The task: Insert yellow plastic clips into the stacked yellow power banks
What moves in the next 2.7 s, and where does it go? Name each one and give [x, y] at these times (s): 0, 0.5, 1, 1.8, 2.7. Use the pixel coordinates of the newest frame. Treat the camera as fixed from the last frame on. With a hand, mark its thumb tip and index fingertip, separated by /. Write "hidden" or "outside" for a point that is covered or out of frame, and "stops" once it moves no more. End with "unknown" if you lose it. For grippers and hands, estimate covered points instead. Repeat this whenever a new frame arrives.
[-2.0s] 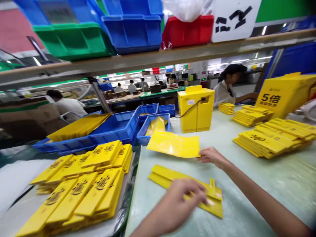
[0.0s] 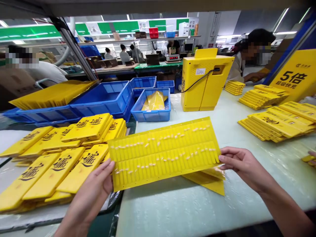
full sheet of yellow strips: [165, 153] [165, 162] [158, 155] [159, 178] [166, 174]
left hand: [121, 163]/[122, 152] [136, 173]/[133, 160] [124, 164]/[123, 158] [108, 204]/[118, 197] [125, 195]/[117, 213]
right hand: [217, 157]/[213, 156] [203, 151]/[200, 152] [192, 144]/[192, 149] [207, 152]/[206, 154] [199, 164]/[210, 162]

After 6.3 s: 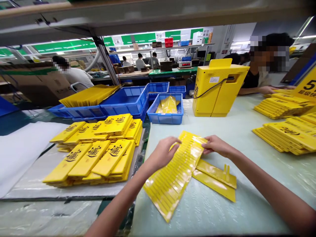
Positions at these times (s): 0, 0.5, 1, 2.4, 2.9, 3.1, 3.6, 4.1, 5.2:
full sheet of yellow strips: [175, 172] [182, 142] [176, 155] [175, 183] [177, 185] [177, 183] [180, 183] [182, 184] [178, 184]
left hand: [180, 145]/[183, 146] [164, 100]/[165, 105] unknown
right hand: [199, 147]/[198, 146] [196, 154]/[190, 156] [204, 160]/[212, 169] [210, 180]/[209, 185] [207, 178]/[209, 186] [208, 178]/[212, 187] [216, 191]/[219, 189] [217, 186]/[213, 184] [235, 200]/[211, 193]

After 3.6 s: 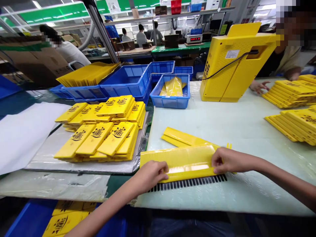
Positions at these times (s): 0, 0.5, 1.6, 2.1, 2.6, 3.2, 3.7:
full sheet of yellow strips: [182, 165] [184, 165] [180, 166] [174, 165] [179, 170] [205, 129] [238, 144]
nearly empty yellow backing sheet: [188, 141] [188, 141] [188, 141] [188, 141] [188, 141] [188, 141] [191, 159]
left hand: [166, 177]/[166, 177] [168, 174]/[169, 174] [127, 201]/[149, 184] [120, 194]/[143, 182] unknown
right hand: [216, 173]/[220, 172] [217, 169]/[214, 167] [234, 182]/[213, 175] [243, 178]/[226, 175] [216, 193]/[204, 161] [217, 134]/[206, 124] [241, 133]/[239, 136]

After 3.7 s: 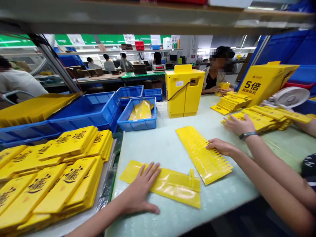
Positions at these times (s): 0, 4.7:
full sheet of yellow strips: [202, 153] [196, 186]
stack of yellow power banks: [77, 142] [106, 133]
thin yellow plastic strip: [191, 176] [108, 107]
thin yellow plastic strip: [193, 177] [115, 106]
right hand: [202, 144]/[202, 146] [100, 136]/[118, 111]

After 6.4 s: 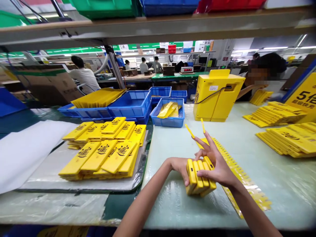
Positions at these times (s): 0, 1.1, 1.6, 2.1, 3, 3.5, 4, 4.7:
stack of yellow power banks: [199, 176] [207, 172] [202, 167] [203, 174] [203, 173] stops
yellow power bank: [120, 156] [120, 156] [120, 156] [120, 156] [197, 153] [199, 155] stops
yellow power bank: [131, 159] [131, 159] [131, 159] [131, 159] [131, 159] [129, 151] [169, 146] [199, 148]
thin yellow plastic strip: [189, 130] [214, 135] [209, 130] [193, 134] [202, 132] [194, 136] [197, 132] [206, 132]
thin yellow plastic strip: [203, 126] [227, 137] [223, 130] [204, 131] [212, 132] [205, 134] [207, 133] [213, 133]
right hand: [194, 172]/[203, 130] [207, 160]/[226, 141] [206, 154]/[223, 134] [194, 180]/[206, 141] [192, 181]/[211, 141] [194, 184]/[206, 143] [193, 184]/[209, 141] [216, 168]/[214, 143]

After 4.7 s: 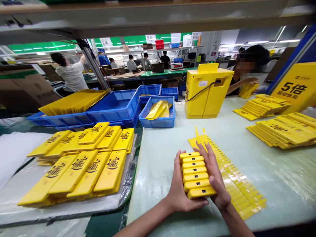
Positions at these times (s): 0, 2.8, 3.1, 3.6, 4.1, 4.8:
thin yellow plastic strip: [197, 134] [198, 146] [192, 156] [191, 158] [192, 158] [194, 161]
thin yellow plastic strip: [204, 135] [192, 154] stops
left hand: [209, 210]/[177, 151] [214, 208]/[182, 152] [214, 205]/[182, 152] [213, 204]/[182, 153] [210, 201]/[183, 152] unknown
right hand: [210, 176]/[207, 145] [199, 139]/[206, 145] [195, 149]/[202, 161] [194, 150]/[201, 160] [186, 150]/[199, 157] [191, 159]/[191, 158]

